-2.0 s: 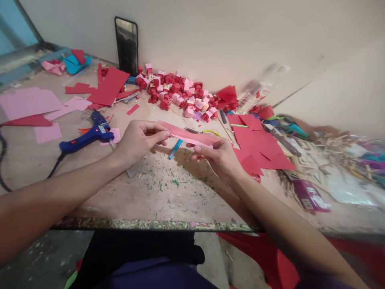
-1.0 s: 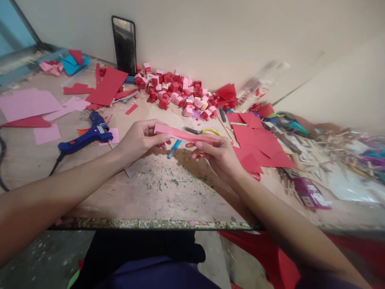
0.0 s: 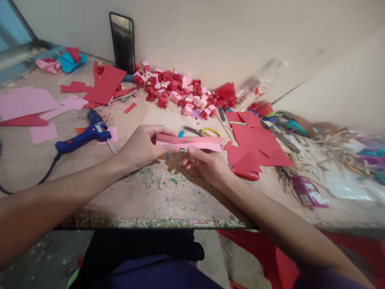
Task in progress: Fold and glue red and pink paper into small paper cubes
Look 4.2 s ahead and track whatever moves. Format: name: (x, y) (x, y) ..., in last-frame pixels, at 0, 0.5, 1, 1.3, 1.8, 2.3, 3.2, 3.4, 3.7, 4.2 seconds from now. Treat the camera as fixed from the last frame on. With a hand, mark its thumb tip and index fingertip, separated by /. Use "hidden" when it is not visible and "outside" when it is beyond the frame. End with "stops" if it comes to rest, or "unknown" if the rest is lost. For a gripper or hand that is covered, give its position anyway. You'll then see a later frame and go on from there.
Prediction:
pink paper strip: (189, 142) (188, 146) (187, 139) (186, 139) (184, 134) (182, 133) (183, 144) (184, 144) (185, 144) (187, 146)
left hand: (181, 148)/(179, 141) (177, 144)/(178, 143) (176, 140)/(176, 141) (174, 137)/(174, 138) (172, 132)/(170, 133) (168, 124)/(166, 127) (179, 143)/(176, 142) (177, 142)/(176, 143) (178, 140)/(175, 133) (179, 149)/(188, 151)
right hand: (185, 147)/(181, 144) (184, 147)/(181, 141) (192, 139)/(186, 140) (193, 139)/(189, 140) (195, 137)/(191, 137) (196, 140)/(195, 138) (183, 147)/(177, 144) (183, 146)/(177, 144) (183, 145)/(179, 145) (178, 152)/(175, 153)

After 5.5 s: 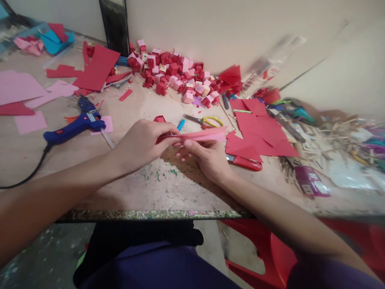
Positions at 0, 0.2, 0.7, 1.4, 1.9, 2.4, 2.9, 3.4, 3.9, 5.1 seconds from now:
pink paper strip: (191, 136) (190, 135) (191, 133) (190, 132) (188, 131) (185, 134) (183, 134) (183, 136) (181, 137) (187, 124)
left hand: (179, 137)/(182, 140) (179, 136)/(181, 141) (179, 143)/(169, 154) (175, 143)/(169, 152) (175, 144)/(166, 154) (183, 143)/(172, 156) (184, 144)/(173, 157) (181, 146)/(173, 158) (179, 148)/(173, 160) (174, 134)/(168, 147)
right hand: (181, 140)/(178, 139) (182, 138)/(177, 139) (187, 134)/(181, 139) (189, 129)/(185, 140) (195, 124)/(194, 136) (190, 128)/(188, 140) (188, 130)/(186, 142) (196, 123)/(197, 139) (195, 126)/(194, 138) (214, 110)/(212, 129)

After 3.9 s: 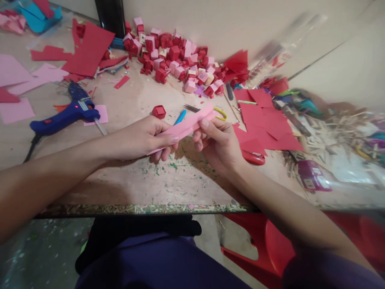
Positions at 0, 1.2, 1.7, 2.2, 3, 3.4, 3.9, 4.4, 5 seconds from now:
pink paper strip: (183, 128) (189, 114) (201, 123) (198, 113) (200, 101) (186, 114) (184, 114) (178, 122) (180, 132)
left hand: (180, 140)/(174, 153) (175, 125)/(168, 139) (186, 134)/(175, 146) (185, 127)/(173, 136) (186, 110)/(169, 128) (173, 109)/(167, 120) (173, 103)/(163, 117) (171, 109)/(162, 131) (171, 122)/(165, 137)
right hand: (198, 116)/(197, 130) (219, 98)/(217, 120) (184, 130)/(181, 140) (229, 97)/(221, 117) (234, 95)/(223, 108) (203, 112)/(198, 118) (202, 116)/(195, 107) (198, 122)/(191, 116) (191, 122)/(182, 133)

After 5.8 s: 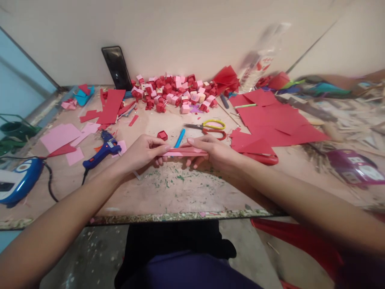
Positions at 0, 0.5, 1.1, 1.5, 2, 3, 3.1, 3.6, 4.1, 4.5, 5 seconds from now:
pink paper strip: (182, 152) (177, 156) (179, 157) (179, 159) (179, 157) (187, 161) (188, 162) (186, 162) (183, 163) (182, 163) (179, 158)
left hand: (171, 147)/(170, 156) (174, 151)/(172, 162) (174, 152)/(172, 161) (176, 156)/(175, 163) (173, 154)/(171, 162) (172, 149)/(173, 144) (173, 149)/(174, 141) (176, 146)/(172, 152) (172, 143)/(170, 150) (169, 141)/(167, 150) (166, 137)/(165, 143)
right hand: (183, 140)/(177, 151) (179, 154)/(175, 153) (179, 149)/(178, 157) (178, 159)/(182, 168) (179, 158)/(181, 162) (178, 156)/(181, 167) (178, 155)/(180, 164) (176, 157)/(178, 164) (175, 160)/(179, 168) stops

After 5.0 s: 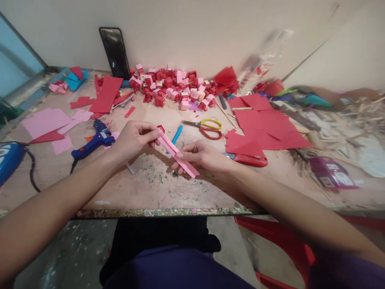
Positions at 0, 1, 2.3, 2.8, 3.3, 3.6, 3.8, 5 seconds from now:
pink paper strip: (176, 153) (165, 144) (174, 145) (173, 149) stops
left hand: (164, 131)/(163, 138) (151, 121)/(151, 127) (168, 142)/(166, 148) (168, 145)/(163, 155) (169, 145)/(165, 154) (168, 143)/(165, 153) (169, 142)/(167, 151) (173, 146)/(171, 151)
right hand: (173, 153)/(172, 165) (172, 156)/(173, 164) (181, 141)/(182, 148) (177, 145)/(177, 149) (175, 149)/(177, 155) (176, 145)/(178, 154) (179, 143)/(180, 151) (176, 148)/(175, 152)

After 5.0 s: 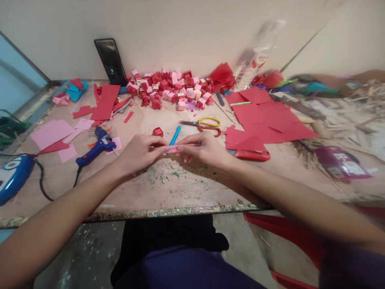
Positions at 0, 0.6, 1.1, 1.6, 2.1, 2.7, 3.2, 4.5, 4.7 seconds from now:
pink paper strip: (172, 149) (173, 152) (172, 152) (173, 147) (166, 178) (163, 185) (163, 183) (160, 182) (159, 182)
left hand: (171, 147)/(170, 152) (170, 149)/(168, 155) (167, 148)/(166, 156) (170, 152)/(167, 151) (152, 186)/(158, 185) (148, 192)/(158, 188) (153, 189)/(156, 191) (148, 212)/(156, 191) (151, 214)/(152, 189)
right hand: (174, 148)/(174, 152) (174, 148)/(176, 156) (173, 148)/(174, 154) (175, 149)/(176, 153) (179, 175)/(175, 171) (179, 189)/(174, 189) (173, 186)/(175, 193) (163, 214)/(159, 189) (163, 215)/(160, 189)

